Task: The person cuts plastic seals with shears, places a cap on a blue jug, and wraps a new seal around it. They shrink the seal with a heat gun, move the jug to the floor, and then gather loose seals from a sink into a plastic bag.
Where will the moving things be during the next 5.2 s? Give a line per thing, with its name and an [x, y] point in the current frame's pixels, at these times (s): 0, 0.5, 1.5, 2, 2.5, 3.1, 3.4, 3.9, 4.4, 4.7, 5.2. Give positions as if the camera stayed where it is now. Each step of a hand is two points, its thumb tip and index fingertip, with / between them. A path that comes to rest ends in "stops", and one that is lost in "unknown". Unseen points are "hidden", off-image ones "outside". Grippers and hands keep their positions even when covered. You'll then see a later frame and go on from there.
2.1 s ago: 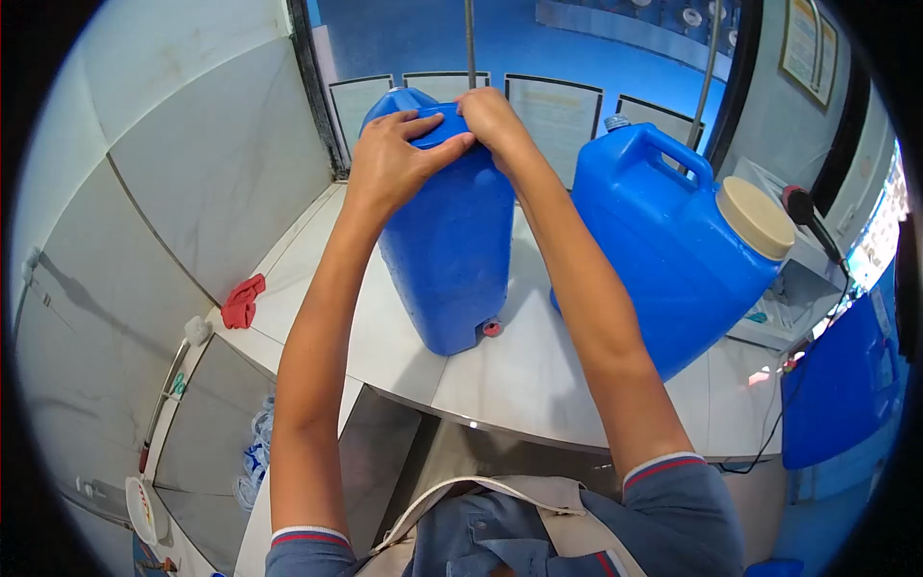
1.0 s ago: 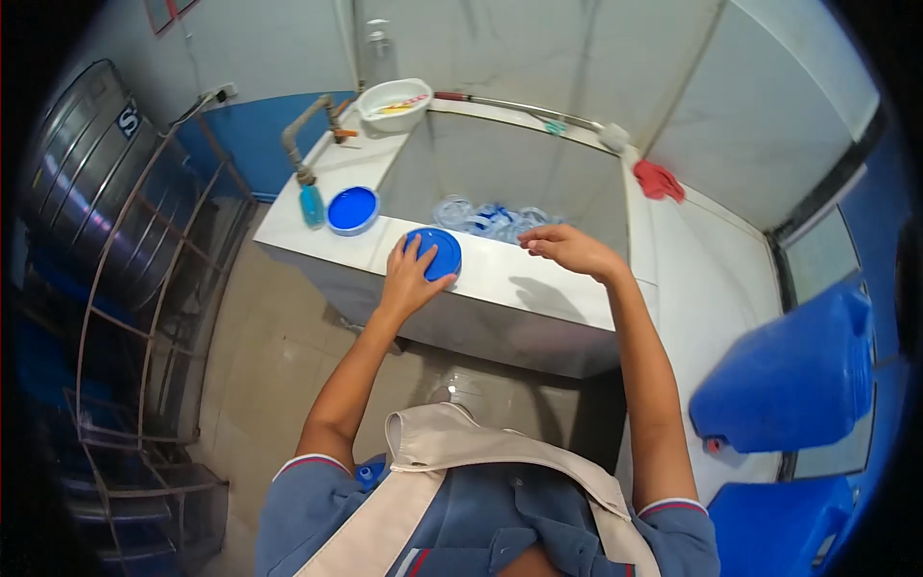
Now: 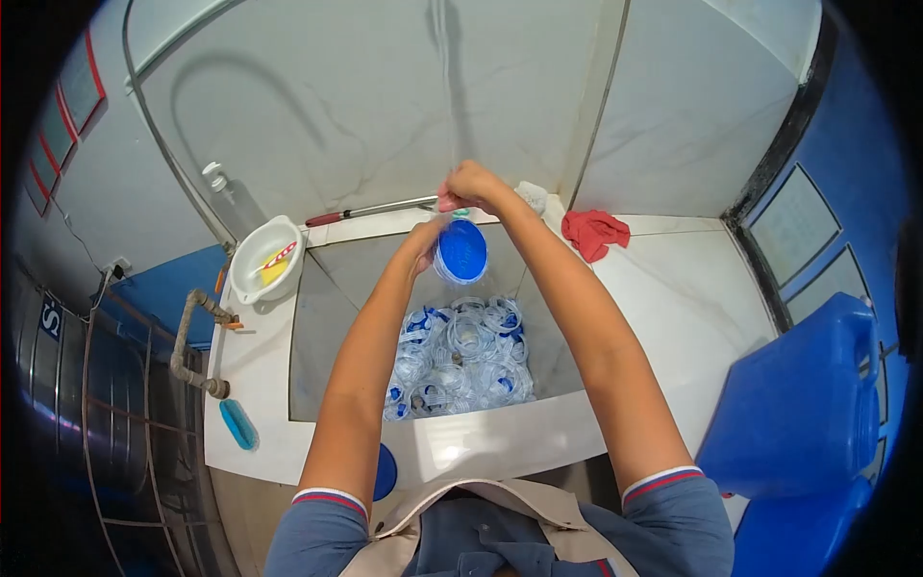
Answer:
bright blue screw cap: [461, 251] [435, 279] [440, 295] [487, 261] [511, 247] [494, 290] [480, 292] [413, 256] [428, 255] [463, 254] [446, 244]
old printed plastic seal: [461, 280] [438, 303] [443, 311] [488, 240] [514, 235] [498, 302] [484, 292] [465, 278] hidden hidden hidden
teal-handled scissors: [453, 213] [453, 213] [449, 214] [506, 251] [528, 274] [496, 260] [479, 263] [505, 259] [582, 285] [612, 301] [617, 306]
left hand: [451, 217]/[458, 222] [433, 254]/[436, 253] [455, 266]/[444, 264] [490, 255]/[487, 246] [508, 250]/[509, 238] [507, 270]/[506, 262] [489, 276]/[483, 267] [412, 265]/[395, 248] [423, 224]/[430, 233] [473, 225]/[473, 232] [444, 274]/[448, 265]
right hand: [447, 185]/[442, 193] [441, 250]/[440, 249] [459, 209]/[459, 209] [510, 250]/[507, 261] [536, 268]/[530, 292] [514, 269]/[519, 251] [497, 270]/[501, 252] [516, 265]/[522, 255] [583, 295]/[598, 293] [621, 308]/[625, 307] [443, 224]/[447, 228]

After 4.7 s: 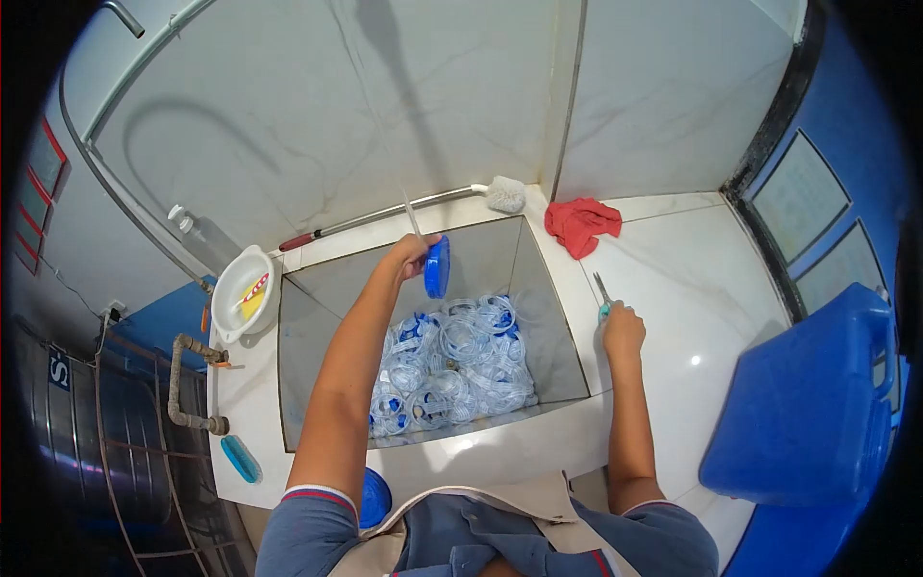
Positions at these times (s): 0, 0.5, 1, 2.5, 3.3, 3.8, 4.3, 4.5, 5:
bright blue screw cap: [437, 267] [416, 261] [436, 268] hidden hidden hidden hidden hidden hidden
left hand: [443, 236]/[445, 241] [418, 292]/[421, 282] [430, 248]/[435, 252] unknown
right hand: [613, 311]/[619, 310] [408, 241]/[413, 244] [418, 230]/[416, 236] unknown

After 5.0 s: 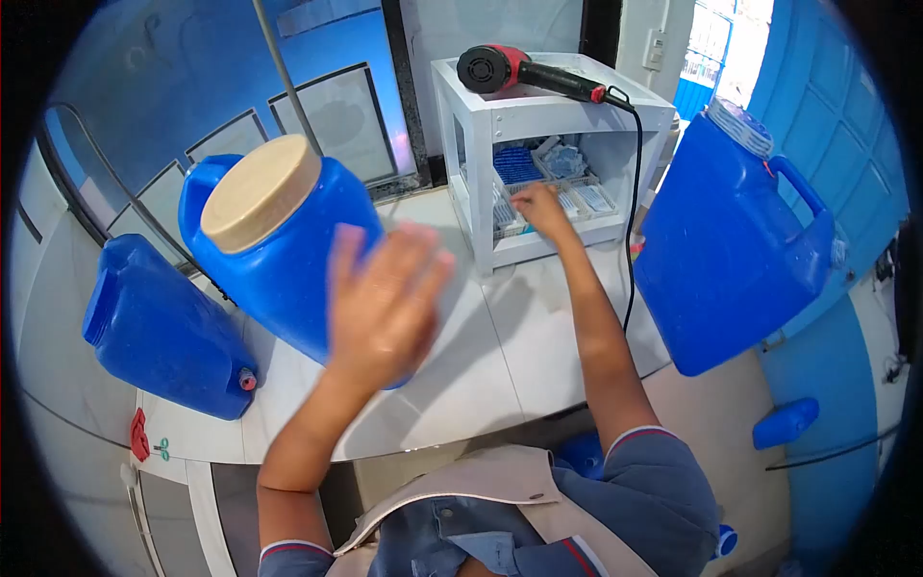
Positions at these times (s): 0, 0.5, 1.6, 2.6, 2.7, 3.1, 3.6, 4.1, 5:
printed shrink seal band: hidden hidden [537, 182] [298, 185] [269, 189] [263, 180] [255, 177] [258, 181] [256, 192]
left hand: [419, 296]/[444, 254] [479, 306]/[485, 293] [495, 237]/[498, 241] [195, 215]/[213, 180] [178, 232]/[197, 189] [190, 224]/[181, 205] [193, 224]/[173, 202] [200, 237]/[188, 218] [205, 242]/[213, 224]
right hand: [515, 202]/[512, 199] [499, 209]/[501, 205] [543, 195]/[549, 166] [384, 142]/[388, 118] [368, 146]/[340, 143] [310, 129]/[297, 113] [300, 131]/[269, 116] [258, 112]/[254, 108] [282, 103]/[301, 79]

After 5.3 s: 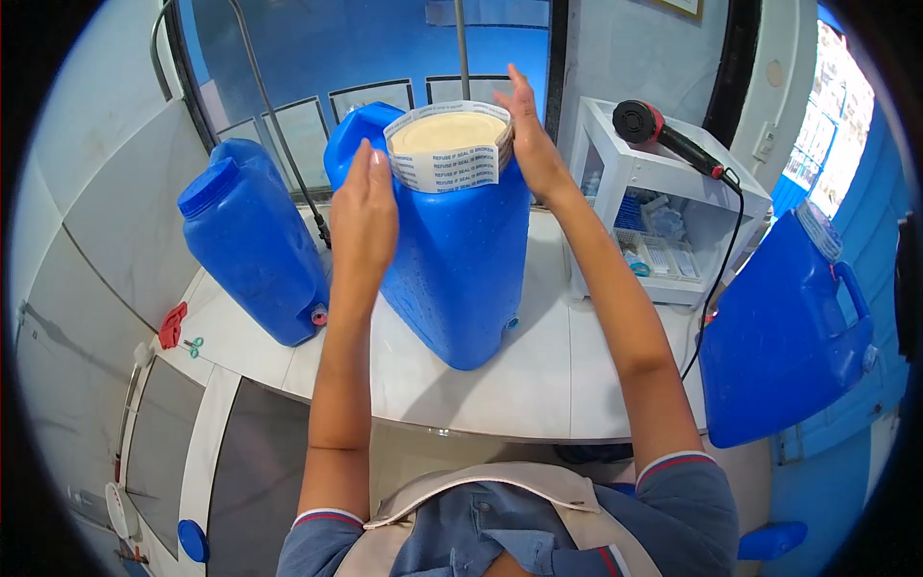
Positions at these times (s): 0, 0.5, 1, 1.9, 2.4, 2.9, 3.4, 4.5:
printed shrink seal band: hidden hidden hidden hidden [612, 242] [625, 277] [462, 309] [203, 182]
left hand: [379, 152]/[367, 144] [386, 105]/[387, 104] [348, 131]/[345, 114] [583, 294]/[586, 288] [608, 294]/[612, 293] [628, 265]/[626, 270] [443, 290]/[449, 296] [167, 200]/[170, 194]
right hand: [530, 90]/[514, 72] [536, 67]/[501, 68] [570, 75]/[549, 73] [606, 250]/[607, 247] [622, 235]/[618, 232] [645, 302]/[636, 298] [469, 308]/[472, 311] [222, 157]/[214, 146]

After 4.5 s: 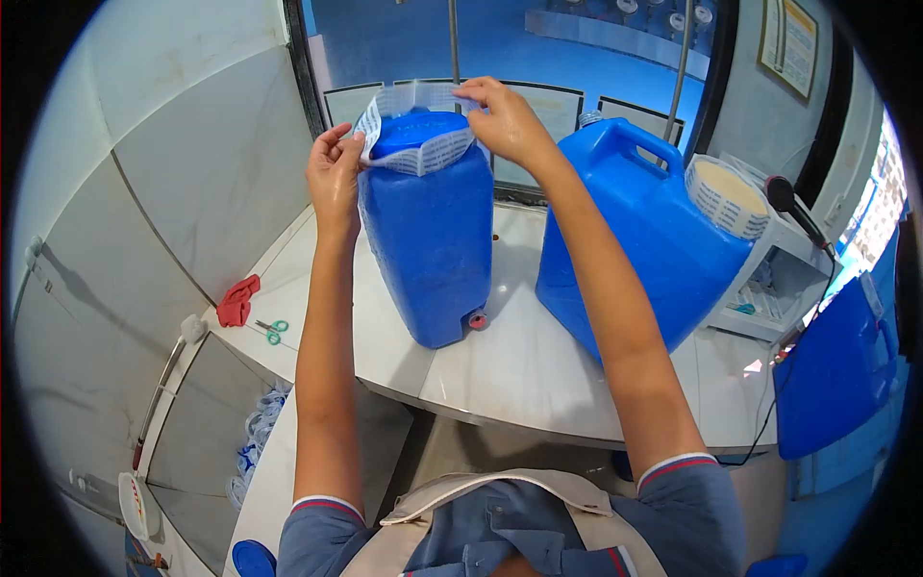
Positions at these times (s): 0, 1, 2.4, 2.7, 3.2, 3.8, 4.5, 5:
red and black heat gun: [787, 201] [787, 201] [785, 197] [771, 190] [852, 238] [836, 328] [846, 222] [844, 204]
left hand: [361, 133]/[355, 127] [367, 150]/[368, 141] [780, 288]/[802, 265] [741, 229]/[698, 173] [737, 225]/[689, 177] [741, 229]/[693, 182] [742, 232]/[694, 184] [736, 237]/[697, 194]
right hand: [479, 107]/[456, 88] [459, 99]/[444, 105] [812, 223]/[814, 212] [793, 216]/[792, 207] [851, 272]/[845, 266] [843, 377]/[829, 369] [865, 265]/[851, 276] [869, 265]/[854, 271]

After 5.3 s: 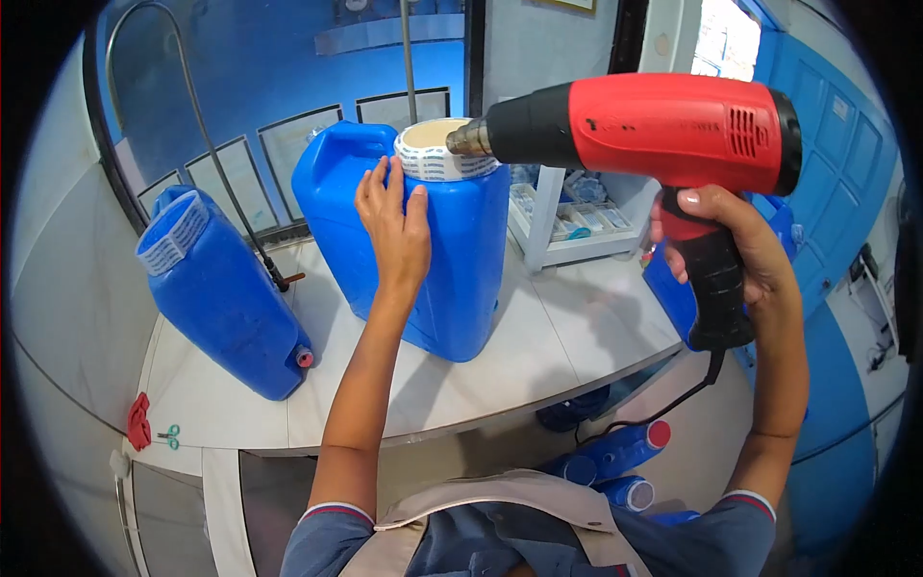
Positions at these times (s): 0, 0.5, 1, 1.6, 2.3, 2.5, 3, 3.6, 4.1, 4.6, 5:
printed shrink seal band: [173, 235] [173, 235] [173, 235] [173, 235] [173, 235] [173, 235] [176, 234] [185, 230] [191, 230] [184, 228] [184, 228]
red and black heat gun: [652, 134] [640, 274] [513, 293] [658, 175] [571, 63] [546, 60] [273, 218] [201, 167] [103, 214] [143, 289] [270, 265]
left hand: [424, 192]/[396, 162] [386, 196]/[376, 167] [337, 203]/[349, 174] [401, 156]/[399, 147] [386, 167]/[384, 157] [253, 223]/[245, 200] [160, 273]/[147, 259] [162, 275]/[143, 265] [160, 276]/[142, 268] [124, 308]/[122, 284] [134, 275]/[142, 255]
right hand: [684, 193]/[665, 206] [623, 347]/[618, 318] [527, 363]/[528, 346] [677, 214]/[656, 221] [604, 93]/[594, 102] [594, 100]/[573, 116] [299, 284]/[300, 288] [210, 198]/[228, 213] [110, 256]/[137, 243] [156, 356]/[176, 340] [281, 336]/[288, 325]

